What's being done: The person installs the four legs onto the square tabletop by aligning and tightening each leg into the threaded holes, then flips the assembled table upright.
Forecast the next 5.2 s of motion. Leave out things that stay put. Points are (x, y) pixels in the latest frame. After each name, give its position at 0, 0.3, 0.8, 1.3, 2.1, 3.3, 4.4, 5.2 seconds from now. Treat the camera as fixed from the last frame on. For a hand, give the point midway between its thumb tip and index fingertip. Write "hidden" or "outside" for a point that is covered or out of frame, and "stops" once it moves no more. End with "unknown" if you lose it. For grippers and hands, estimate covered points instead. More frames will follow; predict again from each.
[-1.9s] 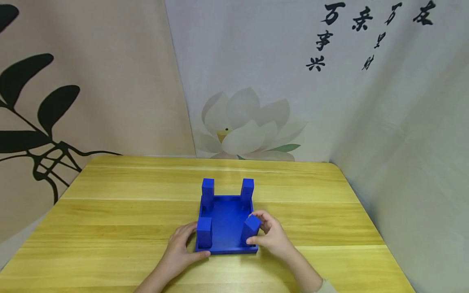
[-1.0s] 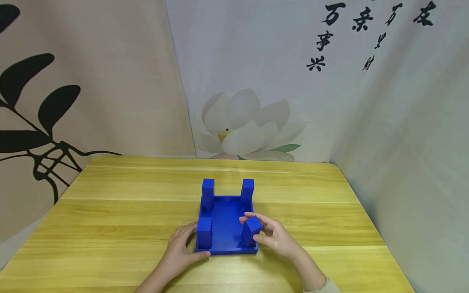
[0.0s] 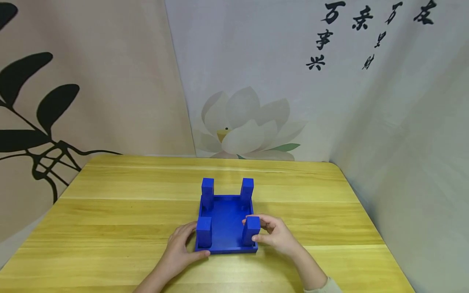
left hand: (203, 237) (202, 236) (202, 235) (203, 237) (204, 236) (199, 236) (193, 233) (195, 233)

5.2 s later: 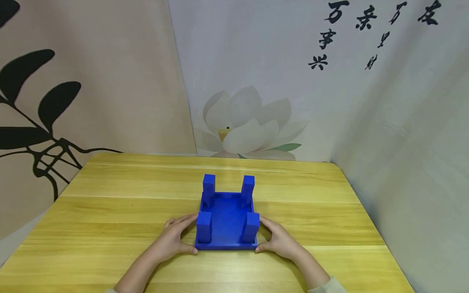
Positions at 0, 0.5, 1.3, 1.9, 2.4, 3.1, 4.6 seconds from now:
blue square table: (227, 220) (228, 217) (232, 215) (231, 212) (232, 207) (232, 203) (236, 208)
blue table leg: (251, 228) (252, 221) (258, 200) (255, 190) (255, 182) (253, 172) (255, 168)
left hand: (195, 232) (195, 230) (199, 224) (198, 215) (200, 207) (202, 201) (202, 199)
right hand: (248, 232) (251, 230) (261, 219) (257, 214) (254, 208) (254, 202) (263, 201)

